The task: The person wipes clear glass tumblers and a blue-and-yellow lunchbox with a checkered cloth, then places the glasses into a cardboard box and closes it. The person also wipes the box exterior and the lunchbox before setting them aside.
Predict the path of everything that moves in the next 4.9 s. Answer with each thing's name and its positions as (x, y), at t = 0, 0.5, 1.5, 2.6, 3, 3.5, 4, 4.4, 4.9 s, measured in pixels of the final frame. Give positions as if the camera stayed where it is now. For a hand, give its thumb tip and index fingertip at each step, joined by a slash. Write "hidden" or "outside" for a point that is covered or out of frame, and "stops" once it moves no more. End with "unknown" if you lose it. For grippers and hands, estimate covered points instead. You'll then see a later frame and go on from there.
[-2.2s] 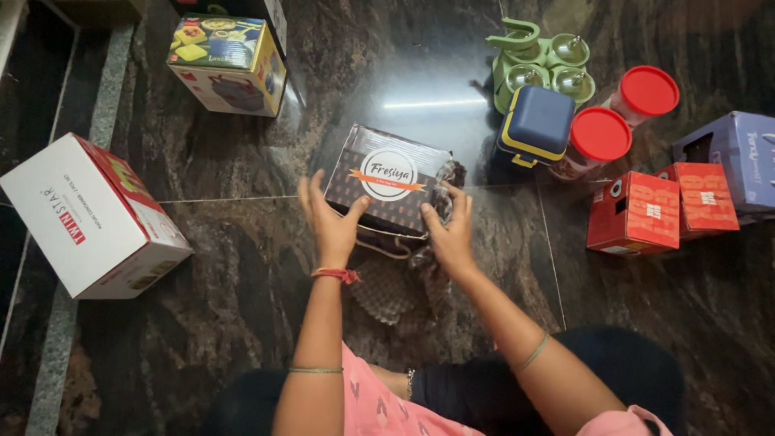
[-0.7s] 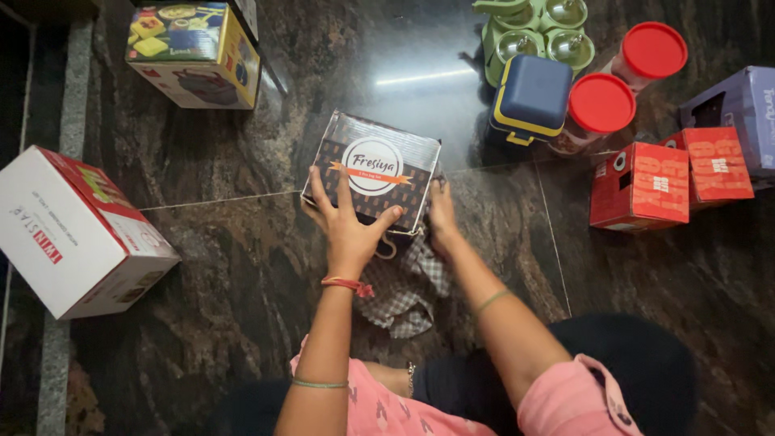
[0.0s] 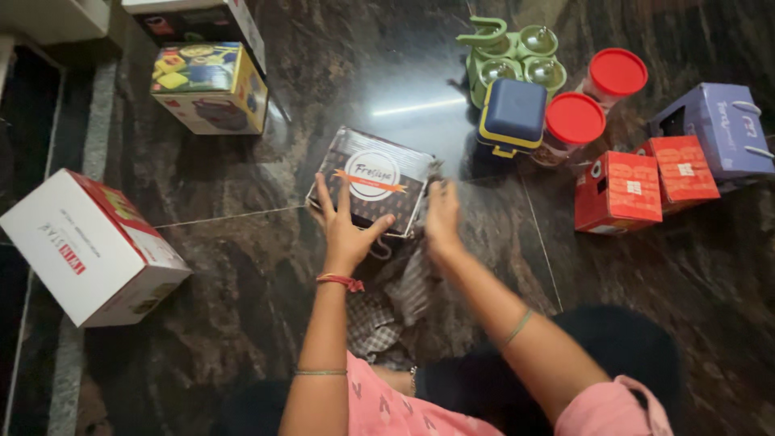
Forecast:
brown Fresiya box with rope handles: (373, 185) (376, 181) (364, 186) (368, 185) (367, 188) (369, 187) (390, 200) (376, 194) (366, 192)
checkered cloth: (394, 300) (405, 274) (418, 280) (394, 295) (396, 313) (398, 297) (419, 260) (412, 279) (410, 284)
left hand: (392, 220)/(343, 170) (379, 218)/(330, 214) (408, 199)/(310, 194) (402, 204)/(316, 184) (402, 202)/(316, 186) (405, 206)/(320, 185) (389, 238)/(348, 160) (409, 205)/(357, 173) (389, 185)/(370, 162)
right hand: (436, 184)/(439, 176) (424, 182)/(435, 162) (422, 196)/(420, 187) (412, 160)/(403, 150) (414, 194)/(411, 185) (430, 196)/(424, 189) (480, 154)/(479, 145) (435, 179)/(440, 171) (425, 186)/(427, 184)

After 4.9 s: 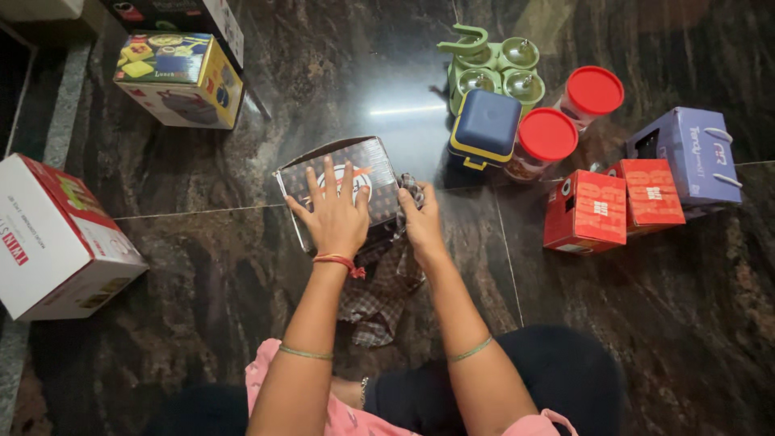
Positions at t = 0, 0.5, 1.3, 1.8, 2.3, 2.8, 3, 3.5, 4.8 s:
brown Fresiya box with rope handles: (341, 194) (350, 193) (348, 192) (343, 189) (343, 186) (343, 186) (344, 189) (340, 192) (375, 184)
checkered cloth: (381, 288) (394, 266) (376, 278) (371, 281) (370, 280) (375, 290) (371, 307) (367, 315) (374, 308)
left hand: (364, 188)/(347, 164) (373, 194)/(352, 168) (373, 194)/(355, 167) (366, 193)/(355, 162) (368, 192)/(354, 161) (370, 192)/(356, 161) (370, 193)/(354, 162) (348, 189)/(333, 174) (298, 205)/(318, 209)
right hand: (402, 191)/(405, 189) (447, 177)/(444, 173) (412, 189)/(410, 187) (409, 193)/(408, 191) (407, 162)/(399, 151) (401, 190)/(396, 185) (399, 209)/(396, 206) (409, 231)/(416, 219) (420, 208)/(421, 206)

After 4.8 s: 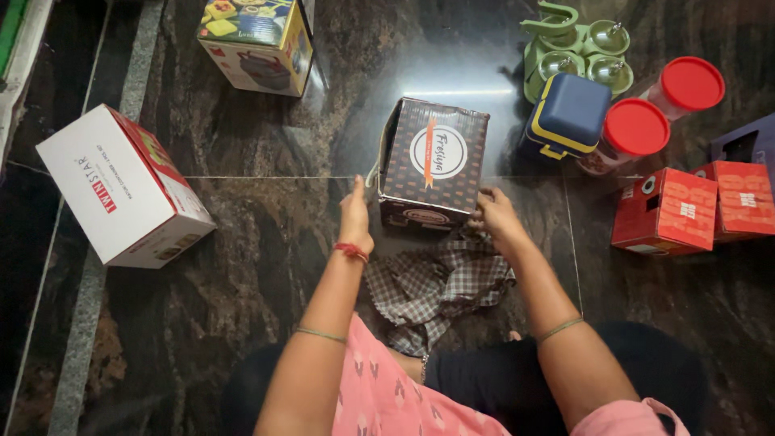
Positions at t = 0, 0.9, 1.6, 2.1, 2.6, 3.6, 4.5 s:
brown Fresiya box with rope handles: (432, 163) (429, 164) (435, 183) (444, 184) (461, 148) (646, 181) (693, 209)
left hand: (357, 178)/(372, 184) (366, 153)/(362, 127) (421, 133)/(408, 99) (454, 142)/(421, 93) (416, 175)/(407, 167) (577, 232)/(541, 211) (597, 240)/(574, 212)
right hand: (475, 192)/(475, 191) (474, 194)/(484, 175) (432, 122)/(427, 105) (434, 96)/(426, 85) (467, 85)/(470, 57) (657, 158)/(661, 90) (704, 199)/(719, 149)

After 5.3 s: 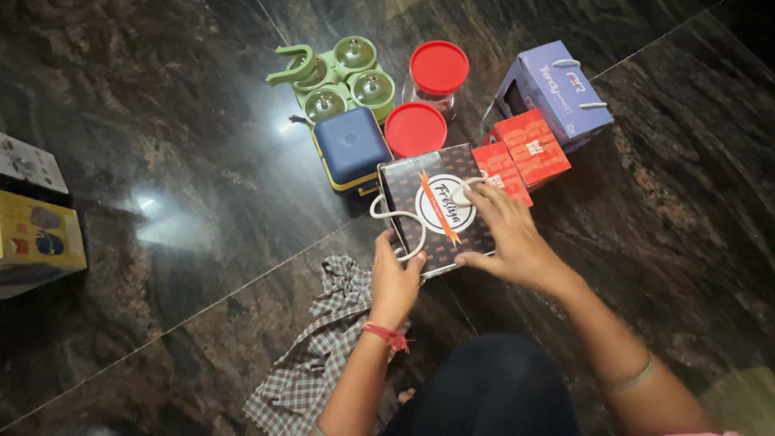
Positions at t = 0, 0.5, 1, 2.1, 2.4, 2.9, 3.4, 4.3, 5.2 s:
brown Fresiya box with rope handles: (441, 210) (461, 202) (488, 182) (494, 132) (490, 131) stops
small red gift box: (501, 173) (516, 162) (546, 145) (556, 172) stops
small red gift box: (530, 148) (541, 131) (565, 112) (594, 118) stops
purple box with handles: (557, 92) (560, 78) (563, 58) (582, 53) stops
left hand: (420, 252)/(393, 230) (446, 251)/(423, 225) (476, 223)/(451, 197) (453, 204)/(428, 177) (388, 238)/(374, 220) (274, 286)/(256, 270) (247, 297)/(220, 282) outside (24, 397)/outside
right hand: (459, 260)/(465, 194) (486, 260)/(492, 205) (514, 233)/(522, 182) (503, 168)/(524, 120) (500, 170)/(518, 127) (348, 241)/(343, 209) (267, 316)/(258, 287) (111, 394)/(99, 381) (151, 355)/(146, 341)

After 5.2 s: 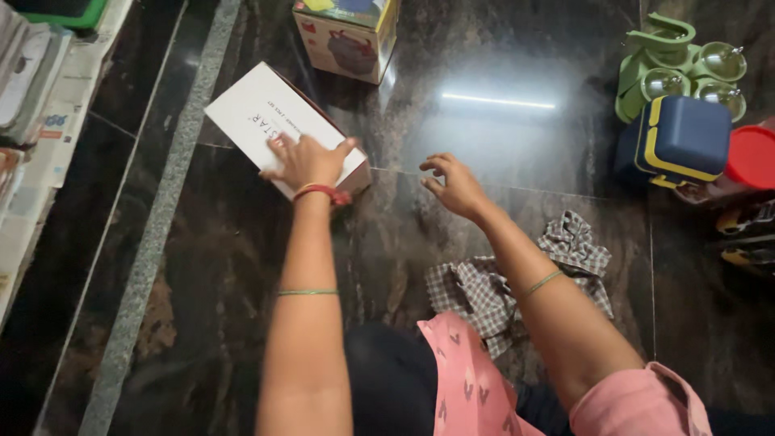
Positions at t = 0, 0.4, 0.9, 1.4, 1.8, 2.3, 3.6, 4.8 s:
checkered cloth: (503, 288) (503, 288) (503, 288) (503, 288) (503, 288) (503, 288) (526, 284) (569, 301)
white and red Twin Star box: (287, 133) (289, 126) (296, 127) (299, 128) (303, 125) (289, 125) (297, 128) (297, 128)
colourful lunchbox carton: (348, 36) (348, 36) (360, 28) (381, 26) (393, 28) (437, 105) (507, 177) (515, 181)
left hand: (352, 143)/(306, 137) (373, 129)/(318, 121) (380, 128)/(327, 118) (380, 128)/(329, 121) (382, 128)/(333, 119) (369, 120)/(330, 115) (508, 216)/(469, 178) (496, 219)/(479, 178)
right hand: (422, 180)/(421, 168) (422, 132)/(421, 116) (388, 47)/outside (374, 57)/(394, 8) (398, 46)/(400, 2) (469, 121)/(456, 94) (583, 252)/(587, 250) (589, 211)/(583, 199)

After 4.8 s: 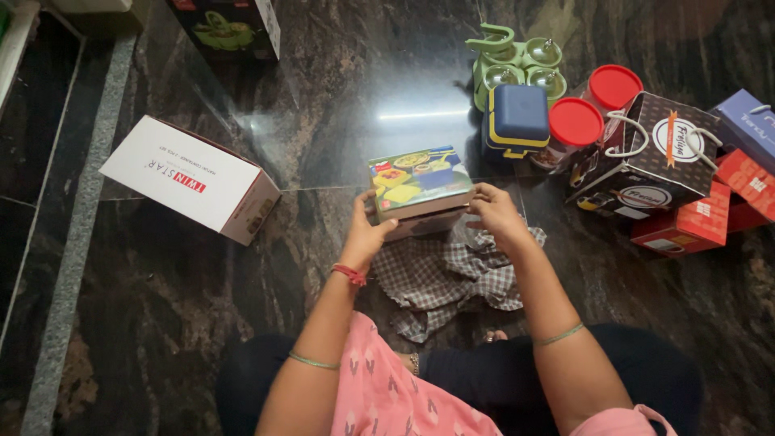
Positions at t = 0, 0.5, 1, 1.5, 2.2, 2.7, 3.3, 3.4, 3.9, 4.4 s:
colourful lunchbox carton: (420, 191) (422, 196) (412, 182) (414, 194) (408, 182) (404, 182) (402, 173) (400, 174) (390, 169) (370, 163)
left hand: (395, 224)/(374, 193) (397, 203)/(370, 186) (416, 223)/(378, 177) (418, 221)/(375, 182) (410, 213)/(378, 177) (353, 194)/(333, 178) (369, 202)/(360, 187) (369, 200)/(360, 187) (372, 197)/(352, 177) (415, 220)/(419, 181)
right hand: (469, 201)/(463, 192) (462, 170)/(473, 155) (428, 144)/(436, 111) (416, 167)/(423, 155) (423, 208)/(441, 149) (462, 181)/(468, 160) (460, 185)/(460, 172) (460, 184)/(454, 177) (482, 165)/(479, 163) (501, 127)/(549, 95)

